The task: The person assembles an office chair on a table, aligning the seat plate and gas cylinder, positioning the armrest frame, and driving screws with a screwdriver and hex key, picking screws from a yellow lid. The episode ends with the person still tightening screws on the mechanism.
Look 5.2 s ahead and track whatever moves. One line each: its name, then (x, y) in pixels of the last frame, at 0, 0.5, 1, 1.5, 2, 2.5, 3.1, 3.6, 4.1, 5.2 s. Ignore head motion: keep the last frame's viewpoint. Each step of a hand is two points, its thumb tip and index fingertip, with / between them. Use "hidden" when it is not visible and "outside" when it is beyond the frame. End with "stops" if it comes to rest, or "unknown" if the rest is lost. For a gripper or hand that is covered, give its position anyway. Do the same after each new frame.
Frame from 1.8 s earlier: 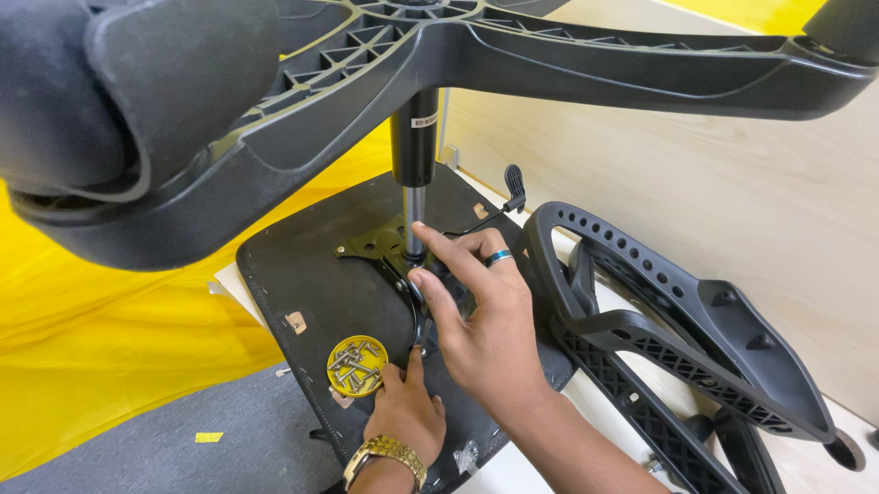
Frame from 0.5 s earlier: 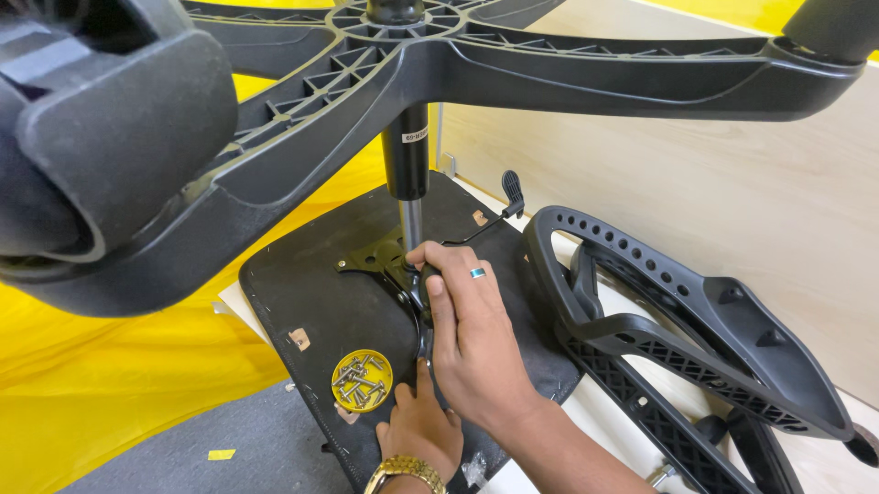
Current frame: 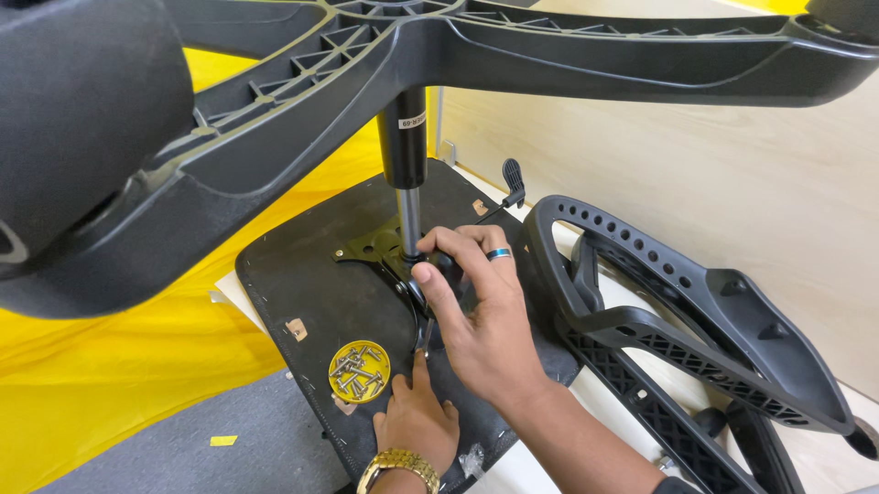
black-handled screwdriver: (434, 285) (421, 290) (418, 301) (428, 304) (426, 320) (403, 304) (404, 316) (411, 313) (397, 319) (412, 326)
left hand: (449, 406)/(415, 350) (451, 406)/(412, 352) (457, 406)/(422, 357) (455, 407)/(420, 356) (453, 410)/(418, 353) (456, 404)/(428, 378) (455, 408)/(436, 391) (455, 411)/(424, 359) (456, 402)/(435, 381) (452, 413)/(425, 380)
right hand: (423, 269)/(423, 241) (400, 273)/(404, 249) (387, 288)/(400, 269) (402, 288)/(409, 264) (418, 282)/(412, 261) (398, 292)/(386, 281) (376, 305)/(370, 273) (375, 297)/(379, 267) (366, 308)/(361, 287) (382, 305)/(363, 268)

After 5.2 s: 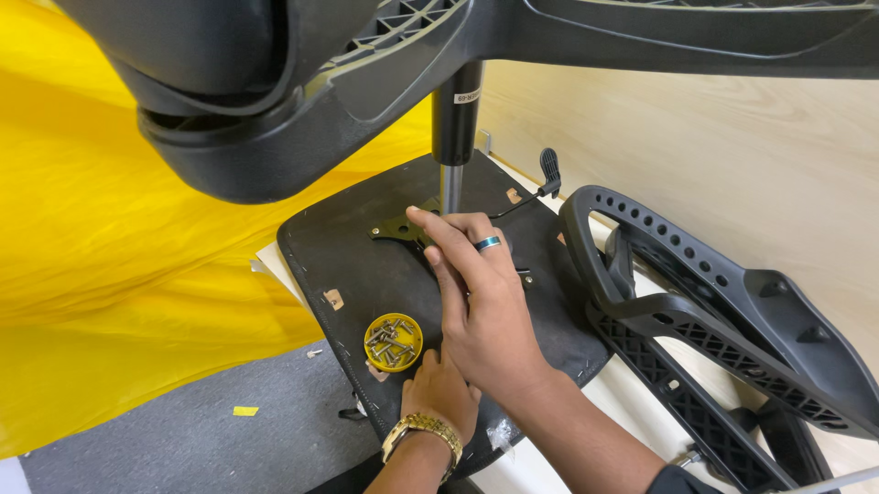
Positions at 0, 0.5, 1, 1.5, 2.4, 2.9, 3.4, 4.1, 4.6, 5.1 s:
black-handled screwdriver: (459, 277) (457, 280) (472, 281) (499, 272) (501, 283) (553, 290) (568, 351) (557, 396) stops
left hand: (478, 385)/(452, 353) (477, 383)/(462, 364) (482, 382)/(436, 326) (481, 382)/(444, 325) (480, 383)/(436, 327) (485, 386)/(431, 336) (458, 353)/(470, 328) (450, 323)/(456, 317) stops
right hand: (431, 256)/(415, 219) (431, 259)/(416, 233) (479, 248)/(459, 224) (522, 222)/(510, 193) (515, 250)/(505, 213) (595, 227)/(597, 204) (532, 271)/(528, 252) (510, 316)/(509, 311) (508, 322)/(505, 316) (506, 322)/(504, 317)

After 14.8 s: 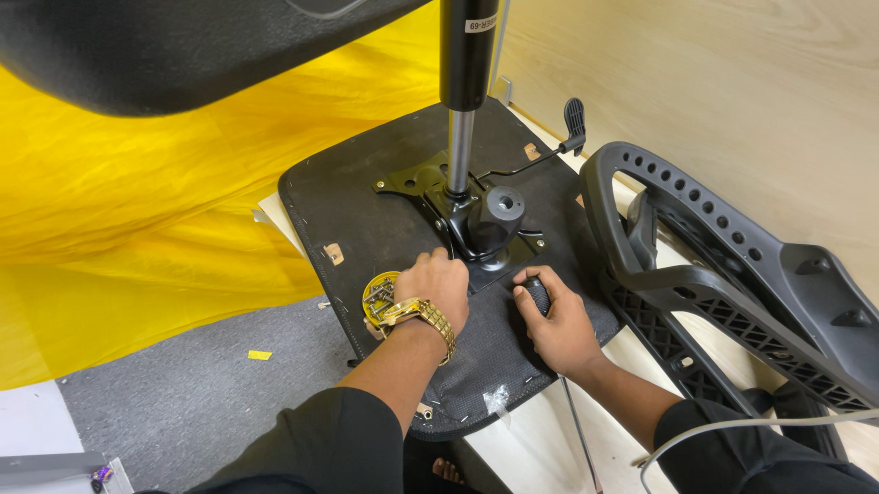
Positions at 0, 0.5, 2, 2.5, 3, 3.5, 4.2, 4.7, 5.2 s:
small hex key: hidden hidden hidden hidden hidden hidden (469, 292) (477, 258) (479, 258)

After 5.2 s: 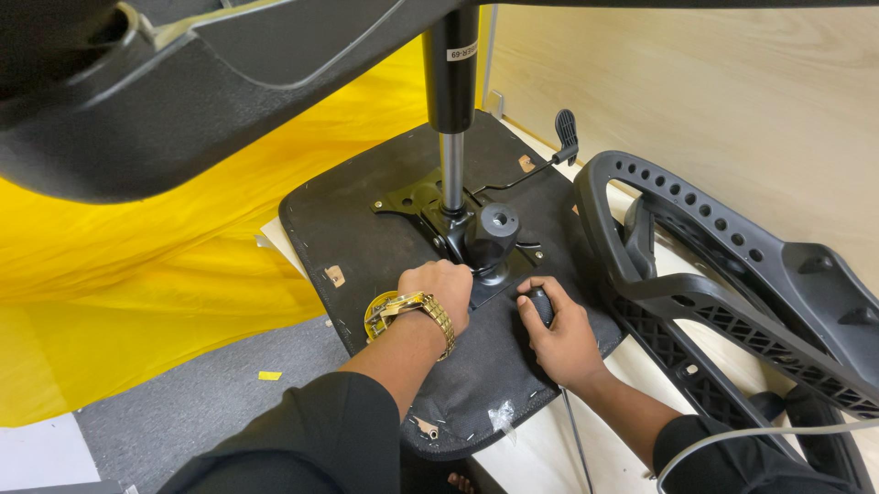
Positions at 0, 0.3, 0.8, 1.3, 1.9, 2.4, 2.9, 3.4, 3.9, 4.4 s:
small hex key: (477, 270) hidden hidden hidden hidden (479, 270) (472, 302) hidden hidden hidden

